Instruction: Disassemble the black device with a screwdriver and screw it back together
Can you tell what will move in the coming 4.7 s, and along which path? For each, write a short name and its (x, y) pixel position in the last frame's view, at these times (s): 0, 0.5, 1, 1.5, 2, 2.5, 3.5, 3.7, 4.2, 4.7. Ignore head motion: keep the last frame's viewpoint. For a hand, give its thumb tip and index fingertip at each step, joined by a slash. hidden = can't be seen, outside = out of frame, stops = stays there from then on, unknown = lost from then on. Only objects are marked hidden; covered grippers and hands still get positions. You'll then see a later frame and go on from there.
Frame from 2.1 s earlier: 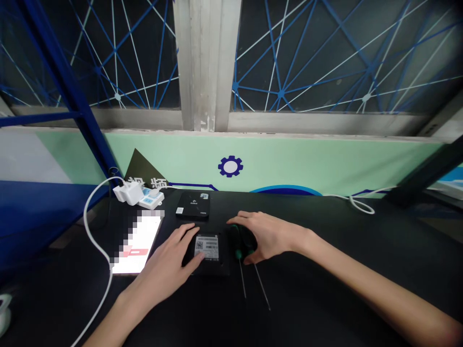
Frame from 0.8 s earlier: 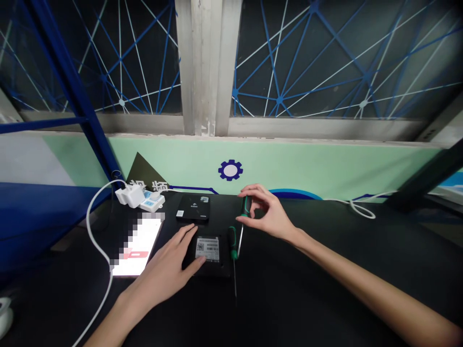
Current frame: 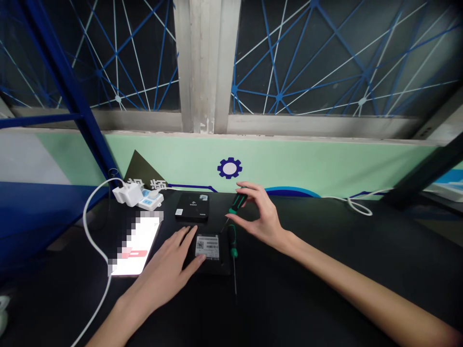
left hand: (201, 257)/(197, 226) (201, 257)/(197, 227) (200, 258)/(198, 227) (201, 258)/(197, 227) (200, 254)/(195, 227) (193, 249)/(196, 227) stops
right hand: (231, 214)/(234, 193) (219, 223)/(217, 217) (218, 228)/(227, 231) (219, 225)/(225, 231) (220, 222)/(221, 231) (222, 223)/(216, 230) (219, 225)/(226, 231) (219, 225)/(224, 231) (219, 223)/(219, 230) (219, 225)/(222, 228)

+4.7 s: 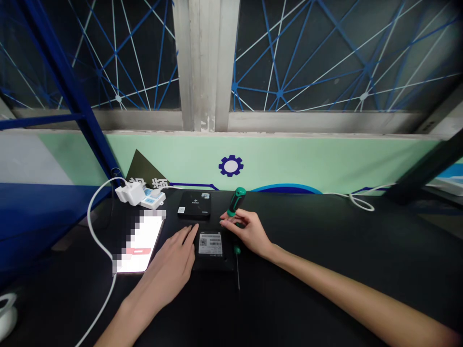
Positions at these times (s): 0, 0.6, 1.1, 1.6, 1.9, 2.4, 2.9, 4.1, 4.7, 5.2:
green and black screwdriver: (231, 213) (227, 214) (228, 212) (229, 214) (228, 213) (234, 210) (238, 213) (229, 228) (230, 230) (234, 229)
right hand: (222, 222)/(225, 225) (221, 222)/(224, 225) (223, 219)/(223, 226) (222, 221)/(226, 226) (224, 220)/(224, 225) (229, 216)/(225, 218) (230, 215)/(225, 218) (220, 231)/(218, 230) (222, 233)/(222, 232) (224, 228)/(226, 233)

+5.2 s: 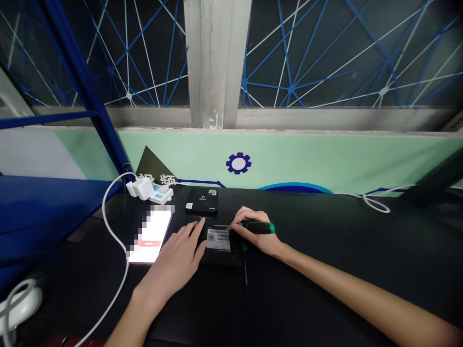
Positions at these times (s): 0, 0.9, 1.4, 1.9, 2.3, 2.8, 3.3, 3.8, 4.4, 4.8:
green and black screwdriver: (242, 226) (243, 215) (244, 216) (246, 216) (254, 215) (257, 219) (256, 215) (241, 207) (235, 211) (236, 209)
left hand: (205, 240)/(206, 218) (203, 240)/(213, 228) (201, 236)/(207, 231) (202, 244)/(207, 244) (210, 250)/(206, 227) (210, 250)/(204, 228) (212, 251)/(205, 227) (209, 248)/(206, 226) (209, 249)/(203, 223) (209, 249)/(203, 223)
right hand: (232, 225)/(233, 229) (235, 212)/(235, 219) (236, 211)/(237, 216) (237, 209)/(240, 214) (246, 204)/(252, 216) (250, 206)/(259, 219) (243, 205)/(257, 218) (232, 208)/(234, 209) (227, 218)/(239, 216) (229, 217)/(238, 218)

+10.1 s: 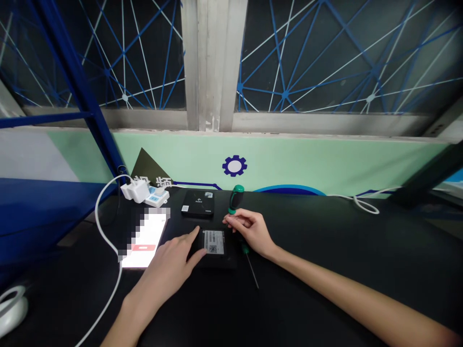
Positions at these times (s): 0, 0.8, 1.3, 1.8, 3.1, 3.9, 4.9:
black drive with white barcode label: (214, 246) (214, 248) (214, 249) (216, 247) (214, 247) (210, 256) (210, 251)
green and black screwdriver: (231, 211) (241, 211) (237, 225) (234, 226) (239, 222) (238, 219) (251, 225)
left hand: (204, 247)/(198, 225) (204, 251)/(196, 224) (204, 253)/(199, 225) (205, 250)/(201, 224) (209, 242)/(203, 223) (193, 241)/(180, 254) (195, 233)/(186, 254)
right hand: (226, 219)/(227, 222) (232, 213)/(229, 218) (230, 219)/(222, 226) (227, 221)/(224, 230) (231, 215)/(230, 225) (230, 215)/(229, 223) (242, 210)/(249, 225)

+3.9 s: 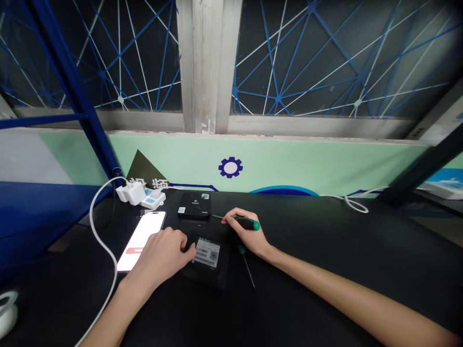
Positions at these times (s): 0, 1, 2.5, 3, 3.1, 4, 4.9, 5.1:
green and black screwdriver: (234, 220) (246, 225) (228, 223) stops
left hand: (190, 242)/(176, 256) (192, 234)/(182, 256) (193, 234)/(185, 247) (196, 228)/(186, 242) (197, 229)/(185, 244) (196, 228)/(185, 248) stops
right hand: (226, 216)/(225, 224) (238, 211)/(245, 226) (220, 234)/(220, 220) (220, 232)/(222, 233) (219, 233)/(221, 233) (221, 230)/(222, 233) (219, 232)/(226, 231) (220, 230)/(226, 233)

